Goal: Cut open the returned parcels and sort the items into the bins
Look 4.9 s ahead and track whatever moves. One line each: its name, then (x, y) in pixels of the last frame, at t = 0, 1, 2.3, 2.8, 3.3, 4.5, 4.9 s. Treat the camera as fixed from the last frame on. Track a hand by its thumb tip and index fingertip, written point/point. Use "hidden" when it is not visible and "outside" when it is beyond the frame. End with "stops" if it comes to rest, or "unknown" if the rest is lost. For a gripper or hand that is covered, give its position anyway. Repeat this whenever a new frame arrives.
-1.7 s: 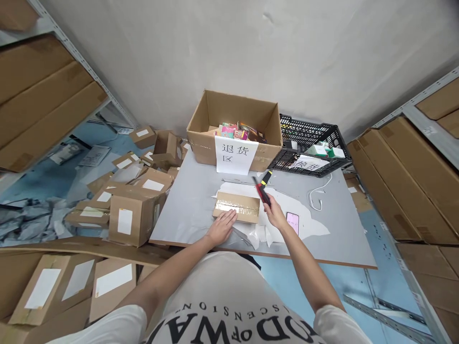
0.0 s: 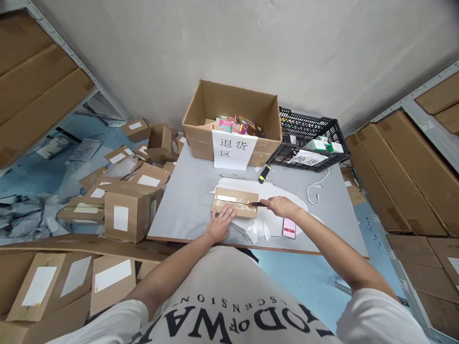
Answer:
red and black utility knife: (258, 204) (282, 212) (269, 223) (268, 232) (270, 233) (263, 198) (258, 178)
left hand: (227, 231)/(237, 211) (228, 228)/(238, 211) (235, 217)/(232, 193) (235, 216)/(232, 192) (235, 218)/(232, 193) (206, 201)/(216, 199) (211, 219)/(223, 215)
right hand: (270, 208)/(261, 203) (287, 218)/(284, 210) (272, 229)/(270, 219) (271, 240)/(269, 229) (274, 241)/(271, 232) (265, 201)/(263, 201) (258, 179)/(257, 179)

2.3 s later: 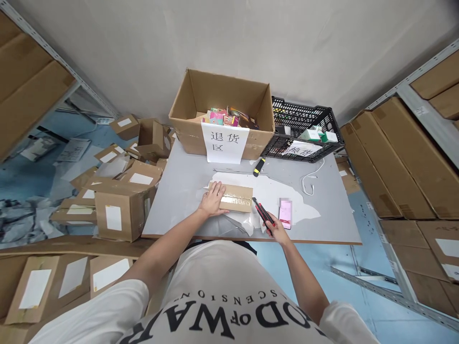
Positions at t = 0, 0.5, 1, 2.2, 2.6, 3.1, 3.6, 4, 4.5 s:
red and black utility knife: (263, 215) (262, 224) (264, 225) (257, 191) (251, 171) (246, 166) (258, 180) (245, 193) (243, 191)
left hand: (229, 211)/(226, 187) (229, 210)/(225, 187) (229, 212)/(226, 187) (198, 196)/(210, 194) (204, 214)/(217, 209) (202, 213)/(219, 211) (194, 203)/(201, 205) (204, 191)/(214, 190) (207, 195)/(217, 192)
right hand: (266, 221)/(265, 211) (266, 231)/(264, 221) (268, 232)/(266, 223) (258, 194)/(257, 193) (252, 172)/(251, 172) (245, 167)/(245, 168) (255, 185)/(255, 186) (244, 198)/(243, 196) (243, 193)/(242, 193)

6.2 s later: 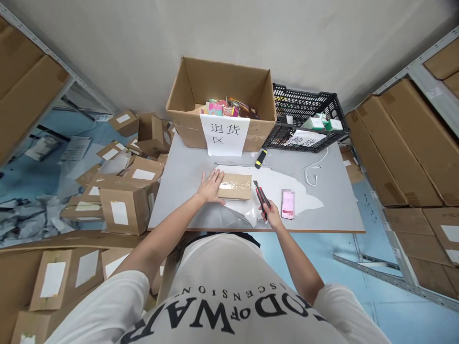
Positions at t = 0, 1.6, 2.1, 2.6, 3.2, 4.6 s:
red and black utility knife: (262, 198) (259, 198) (260, 208) (262, 204) (263, 200) (252, 208)
left hand: (229, 201)/(225, 173) (225, 200)/(223, 173) (225, 200)/(223, 173) (226, 202)/(222, 174) (228, 211)/(229, 193) (229, 220)/(228, 193)
right hand: (263, 203)/(262, 202) (263, 207)/(263, 207) (264, 217)/(262, 217) unknown

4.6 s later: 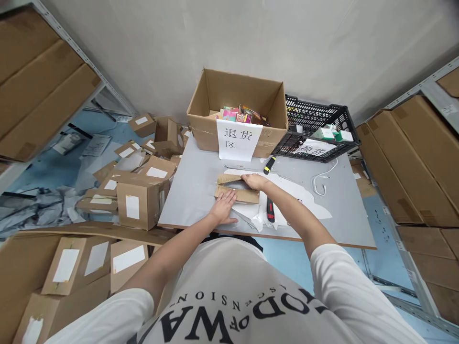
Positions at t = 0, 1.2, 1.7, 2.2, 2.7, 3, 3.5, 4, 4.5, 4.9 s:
small teal and white book: hidden hidden (239, 191) (239, 191) (239, 191) (239, 191) (239, 191) (230, 191) (229, 194) (231, 191)
white foam wrapping sheet: (235, 184) (235, 184) (235, 184) (235, 184) (235, 184) (235, 184) (235, 184) (224, 187) stops
left hand: (237, 221)/(238, 195) (216, 201)/(223, 180) (216, 197)/(224, 180) (233, 196)/(235, 192) (233, 200)/(231, 183) (226, 209)/(219, 178) (226, 211)/(217, 179) (225, 211)/(220, 179) (227, 209)/(220, 180) (228, 207)/(220, 180)
right hand: (248, 181)/(244, 179) (244, 201)/(242, 191) (247, 217)/(238, 208) (249, 197)/(243, 194) (246, 201)/(256, 184) (249, 211)/(262, 183) (249, 196)/(253, 182) (235, 194)/(230, 184) (234, 197)/(229, 186) (235, 198)/(231, 190)

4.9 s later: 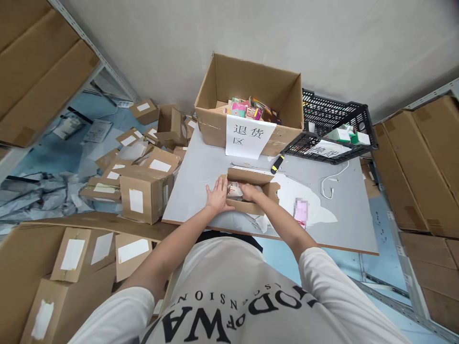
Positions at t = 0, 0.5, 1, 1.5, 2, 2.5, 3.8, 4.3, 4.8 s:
small teal and white book: (237, 190) (248, 185) (256, 193) (242, 199) (181, 181) (200, 182) (260, 193) stops
white foam wrapping sheet: (236, 190) (250, 188) (259, 204) (247, 203) (170, 179) (174, 221) stops
left hand: (234, 208)/(227, 179) (235, 210)/(227, 181) (238, 201)/(239, 186) (238, 198)/(237, 191) (185, 183)/(194, 175) (210, 183)/(221, 181) (249, 201)/(246, 190) stops
right hand: (241, 198)/(237, 189) (254, 186)/(252, 179) (265, 196)/(265, 189) (264, 196)/(257, 189) (199, 181)/(209, 168) (226, 175)/(216, 172) (275, 204)/(267, 193) stops

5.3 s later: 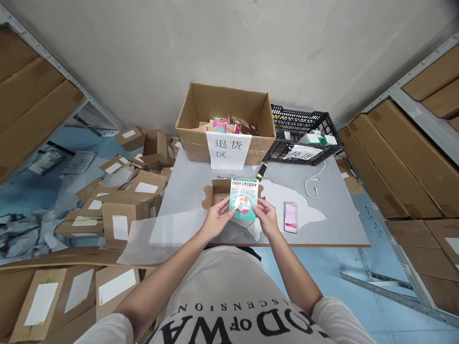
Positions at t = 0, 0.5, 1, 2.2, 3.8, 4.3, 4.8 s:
small teal and white book: (243, 199) (236, 202) (243, 200) (248, 194) (244, 131) hidden hidden
left hand: (236, 211)/(233, 194) (229, 210)/(235, 200) (232, 206)/(235, 195) (241, 201)/(245, 196) (213, 212)/(213, 205) (213, 211)/(211, 202) (200, 216)/(193, 203)
right hand: (254, 207)/(251, 198) (239, 220)/(238, 205) (254, 210)/(250, 200) (254, 207)/(261, 189) (246, 131)/(246, 131) (259, 117)/(260, 115) (276, 187)/(277, 180)

